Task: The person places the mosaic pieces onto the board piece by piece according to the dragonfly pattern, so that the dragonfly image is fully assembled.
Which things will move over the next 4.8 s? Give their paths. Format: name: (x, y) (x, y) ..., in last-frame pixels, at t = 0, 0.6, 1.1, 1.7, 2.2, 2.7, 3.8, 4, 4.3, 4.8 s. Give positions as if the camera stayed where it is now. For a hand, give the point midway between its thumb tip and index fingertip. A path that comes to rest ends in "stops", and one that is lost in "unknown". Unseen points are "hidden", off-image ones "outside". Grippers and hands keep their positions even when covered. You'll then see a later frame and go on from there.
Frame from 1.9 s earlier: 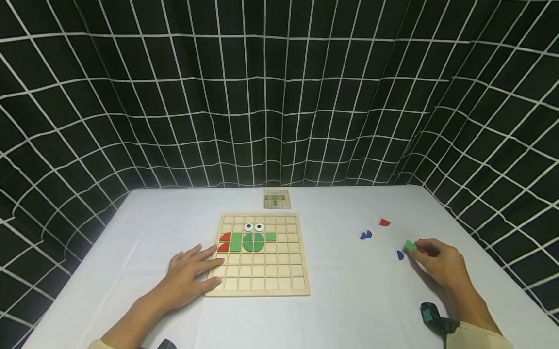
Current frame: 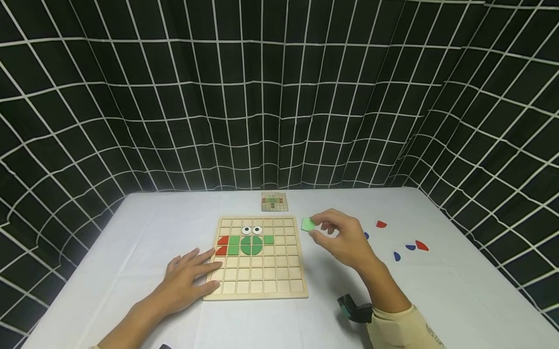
green square tile: (308, 225) (277, 226) (268, 237) (269, 247) stops
right hand: (317, 229) (285, 230) (276, 239) (276, 248) (276, 250) (277, 247) (347, 202) (368, 196) (388, 199) (389, 216)

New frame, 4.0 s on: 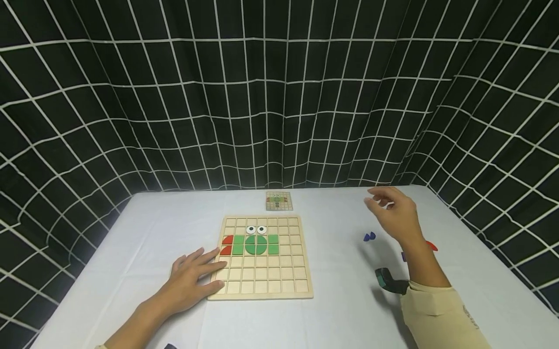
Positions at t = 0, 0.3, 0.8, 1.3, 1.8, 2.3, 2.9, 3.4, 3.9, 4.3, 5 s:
red quarter-circle tile: (387, 224) (387, 224) (387, 224) (388, 224) (389, 225) (391, 226) (392, 227) (392, 223) (382, 214) (363, 210) (316, 210)
right hand: (374, 195) (395, 198) (396, 216) (392, 227) (392, 227) (394, 228) (394, 230) (393, 222) (383, 212) (363, 208) (316, 209)

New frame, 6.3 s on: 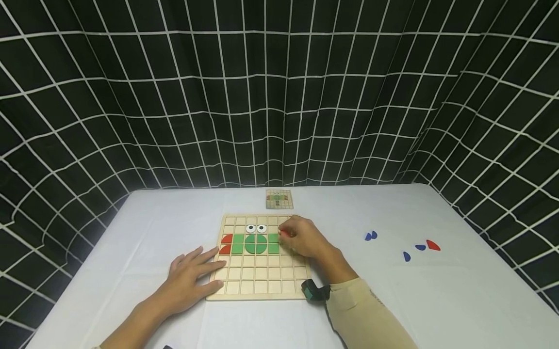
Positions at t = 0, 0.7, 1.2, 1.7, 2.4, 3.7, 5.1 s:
right hand: (284, 234) (284, 237) (294, 224) (329, 212) (399, 210) (439, 240) (442, 241)

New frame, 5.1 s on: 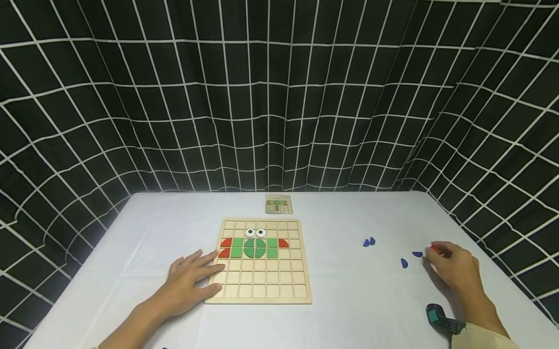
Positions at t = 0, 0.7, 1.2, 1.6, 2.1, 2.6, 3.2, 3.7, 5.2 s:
red quarter-circle tile: (436, 249) (411, 229) (388, 227) (353, 230) (317, 234) (293, 235) (285, 244) (284, 252) (284, 253)
right hand: (439, 248) (412, 227) (388, 225) (353, 228) (317, 234) (294, 234) (286, 243) (285, 253) (351, 215)

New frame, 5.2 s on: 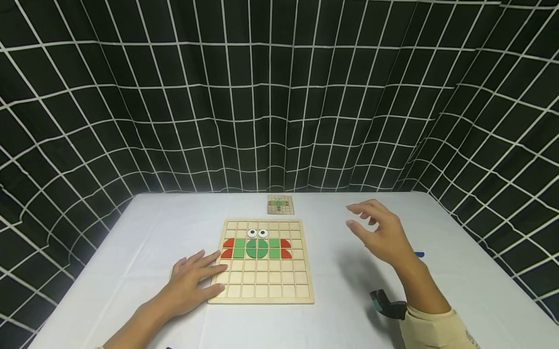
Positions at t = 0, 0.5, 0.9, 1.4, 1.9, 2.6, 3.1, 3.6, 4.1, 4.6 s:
blue semicircle tile: (368, 243) (368, 243) (368, 243) (367, 242) (362, 242) (358, 233) (331, 232) (285, 238) (253, 248) (251, 260)
right hand: (353, 215) (370, 220) (372, 231) (374, 245) (369, 244) (364, 237) (337, 235) (292, 242) (259, 252) (255, 263)

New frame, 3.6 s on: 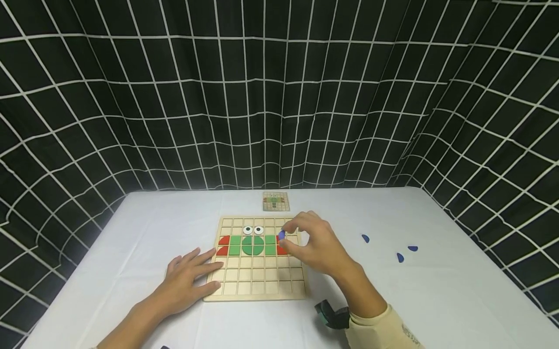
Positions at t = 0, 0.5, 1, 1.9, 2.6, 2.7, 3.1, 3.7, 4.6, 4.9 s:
blue semicircle tile: (281, 236) (249, 246) (247, 258) stops
right hand: (288, 239) (255, 250) (251, 260) (253, 261) (255, 258) (259, 250) (299, 226) (361, 212) (372, 238) (369, 240)

